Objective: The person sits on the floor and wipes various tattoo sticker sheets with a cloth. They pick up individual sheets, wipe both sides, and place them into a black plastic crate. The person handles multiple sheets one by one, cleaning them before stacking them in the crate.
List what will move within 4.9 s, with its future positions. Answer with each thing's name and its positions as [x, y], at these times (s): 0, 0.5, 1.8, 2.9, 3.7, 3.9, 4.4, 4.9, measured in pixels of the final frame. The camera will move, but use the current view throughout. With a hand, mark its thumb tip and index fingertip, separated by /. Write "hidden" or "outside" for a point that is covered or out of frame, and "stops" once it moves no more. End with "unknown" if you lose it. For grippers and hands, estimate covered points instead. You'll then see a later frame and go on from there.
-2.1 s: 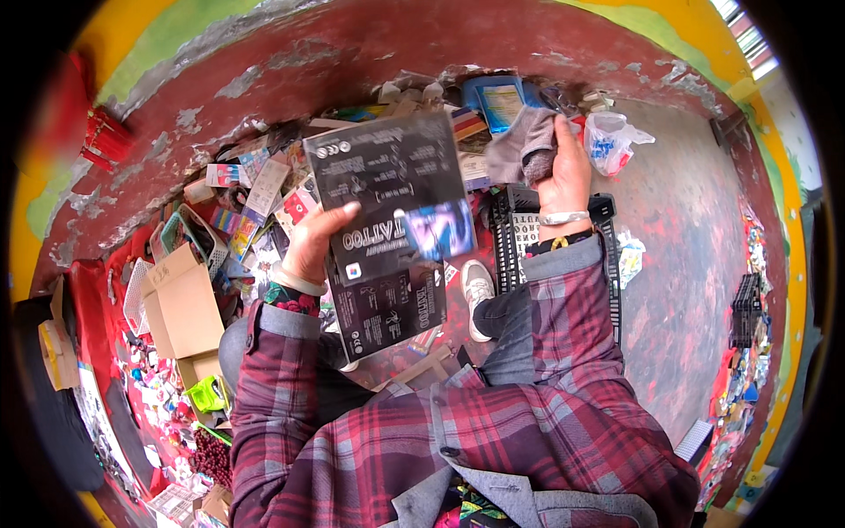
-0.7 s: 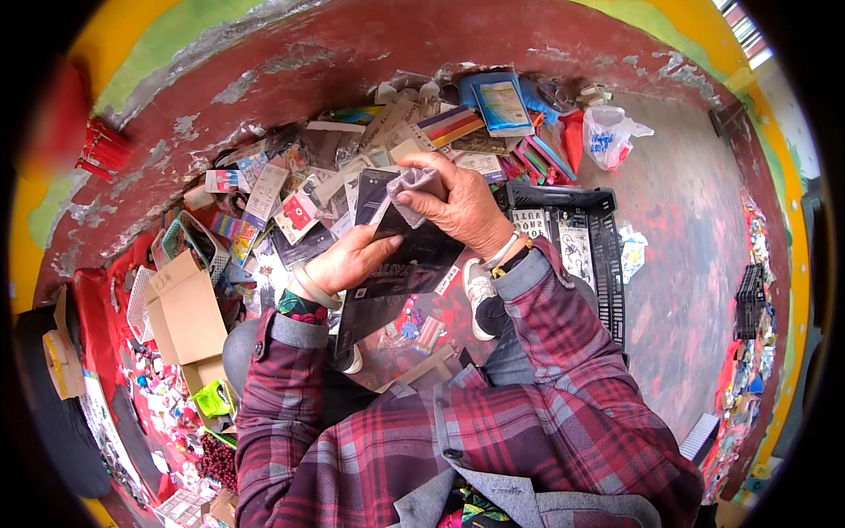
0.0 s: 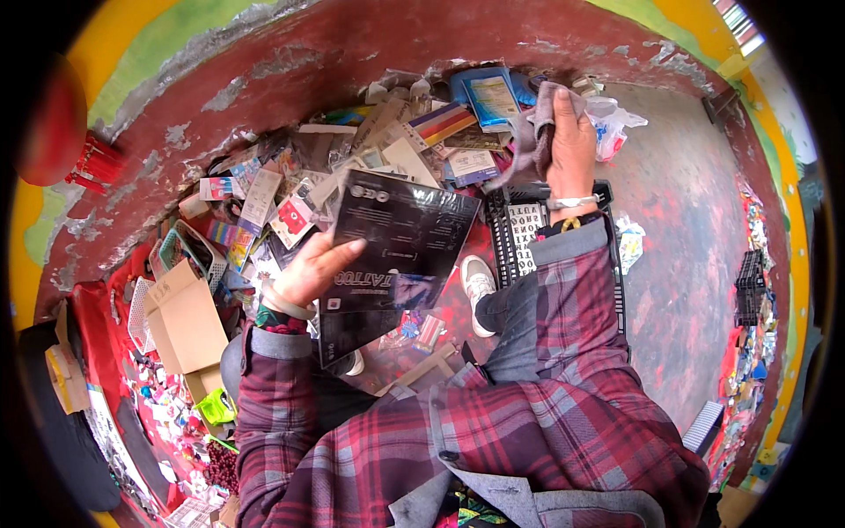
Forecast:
gray-purple cloth: [535, 132] [430, 195] [432, 182] [452, 269] [572, 370] [552, 342] [507, 272] [520, 281]
black tattoo sheet with blue picture: [399, 244] [395, 246] [386, 238] [352, 188] [600, 326] [568, 300] [527, 223] [528, 218]
left hand: [360, 247]/[374, 235] [354, 232]/[366, 236] [342, 227]/[359, 218] [269, 194]/[298, 181] [338, 217]/[354, 212] [347, 238]/[356, 235] [363, 249]/[371, 249] [364, 248]/[374, 247]
right hand: [560, 90]/[535, 94] [416, 199]/[407, 183] [413, 187]/[420, 185] [432, 213]/[425, 219] [590, 344]/[588, 337] [566, 318]/[564, 311] [520, 247]/[516, 240] [524, 282]/[523, 277]

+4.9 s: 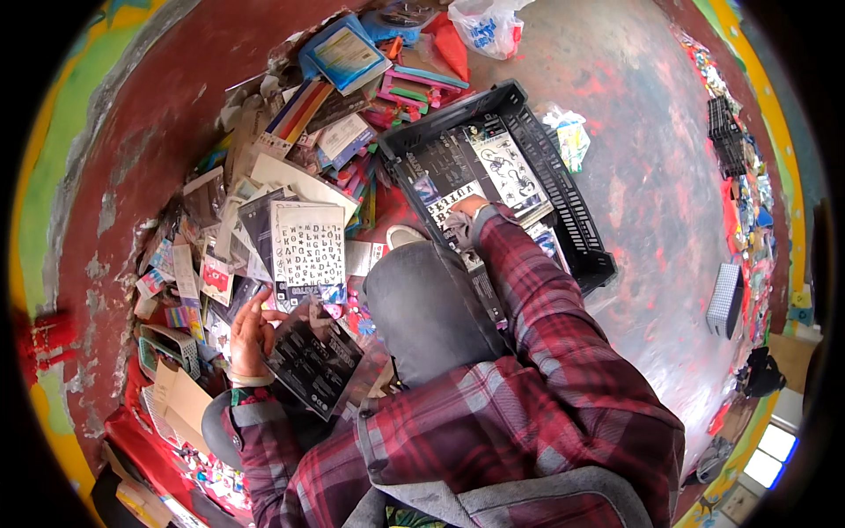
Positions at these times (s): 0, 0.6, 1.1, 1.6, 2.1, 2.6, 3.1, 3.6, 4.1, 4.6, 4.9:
gray-purple cloth: [458, 230] [351, 270] [301, 264] [201, 300] [205, 276] [210, 263] [253, 187] [242, 246] [261, 271] [212, 296] [241, 266]
tattoo sheet with feather and flower designs: [313, 356] [253, 348] [197, 332] [216, 302] [222, 321] [238, 322] [200, 318] [218, 319] [183, 282] [177, 276] [187, 272]
left hand: [253, 303]/[268, 290] [131, 346]/[137, 302] [155, 354]/[165, 312] [177, 322]/[187, 292] [174, 330]/[194, 278] [190, 324]/[206, 281] [172, 332]/[176, 304] [186, 315]/[197, 297] [151, 331]/[153, 307] [153, 335]/[151, 304] [171, 320]/[171, 292]
right hand: [463, 230]/[461, 224] [281, 265]/[285, 257] [247, 250]/[252, 256] [186, 277]/[168, 244] [203, 284]/[177, 248] [203, 306]/[177, 277] [237, 148]/[213, 183] [214, 232]/[215, 226] [227, 225]/[226, 223] [199, 252]/[187, 257] [222, 256]/[220, 237]

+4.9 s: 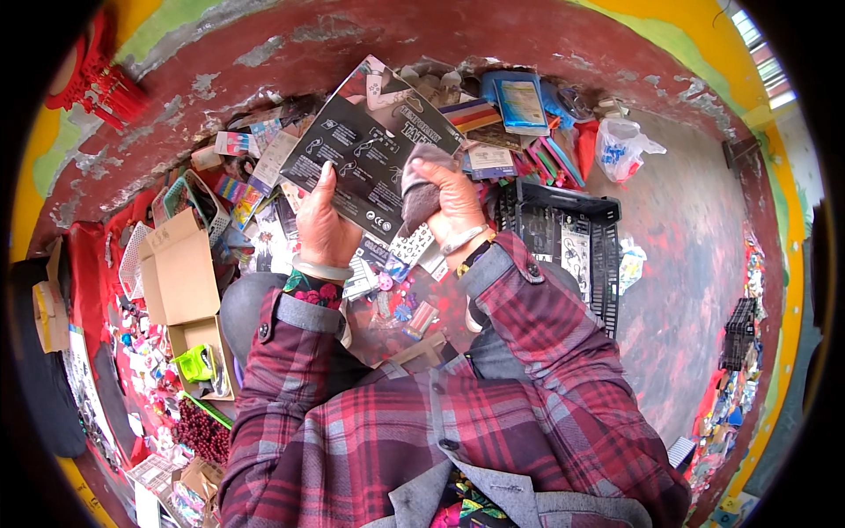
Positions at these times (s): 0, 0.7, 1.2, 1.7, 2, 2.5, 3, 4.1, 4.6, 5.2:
gray-purple cloth: [422, 182] [517, 129] [403, 163] [463, 172] [436, 213] [405, 204] [442, 141] [387, 209] [390, 179] [415, 151]
tattoo sheet with feather and flower designs: [371, 148] [358, 156] [392, 180] [351, 146] [365, 141] [332, 193] [365, 196] [401, 212] [371, 199] [339, 179]
left hand: [323, 168]/[343, 149] [312, 172]/[329, 153] [334, 178]/[365, 158] [278, 167]/[304, 142] [288, 161]/[317, 142] [248, 166]/[312, 132] [303, 175]/[337, 142] [299, 183]/[347, 163] [311, 173]/[346, 148] [267, 166]/[302, 137]
right hand: [418, 162]/[422, 149] [560, 109]/[530, 96] [370, 198]/[375, 145] [476, 129]/[458, 124] [436, 152]/[424, 144] [415, 229]/[384, 221] [442, 166]/[442, 131] [344, 252]/[333, 203] [373, 203]/[370, 160] [432, 174]/[408, 143]

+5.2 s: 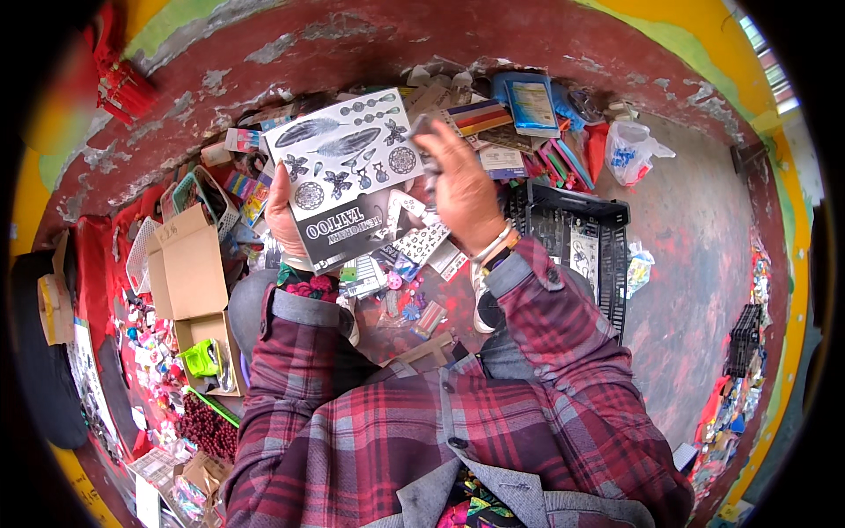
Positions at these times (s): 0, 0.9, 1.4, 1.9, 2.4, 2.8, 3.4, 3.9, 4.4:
gray-purple cloth: [428, 152] [621, 240] [567, 326] [539, 325] [536, 322] [585, 257] [512, 213] [504, 225] [513, 225]
tattoo sheet with feather and flower designs: [351, 178] [612, 154] [573, 297] [548, 285] [546, 278] [546, 278] hidden hidden hidden
white alphabet tattoo sheet: [416, 235] [416, 235] [416, 235] [416, 235] [416, 235] [416, 235] [419, 219] [425, 224] [441, 238]
left hand: [278, 164]/[315, 136] [301, 156]/[342, 127] [352, 173]/[379, 162] [367, 190]/[387, 185] [372, 195]/[389, 192] [379, 209]/[382, 206] [399, 228]/[383, 213] [401, 220]/[382, 196] [415, 246]/[411, 225]
right hand: [444, 174]/[421, 143] [631, 203]/[628, 197] [580, 313]/[578, 307] [553, 305]/[549, 302] [542, 313]/[546, 321] [599, 238]/[593, 232] [530, 176]/[520, 166] [514, 185]/[502, 176] [527, 185]/[514, 176]

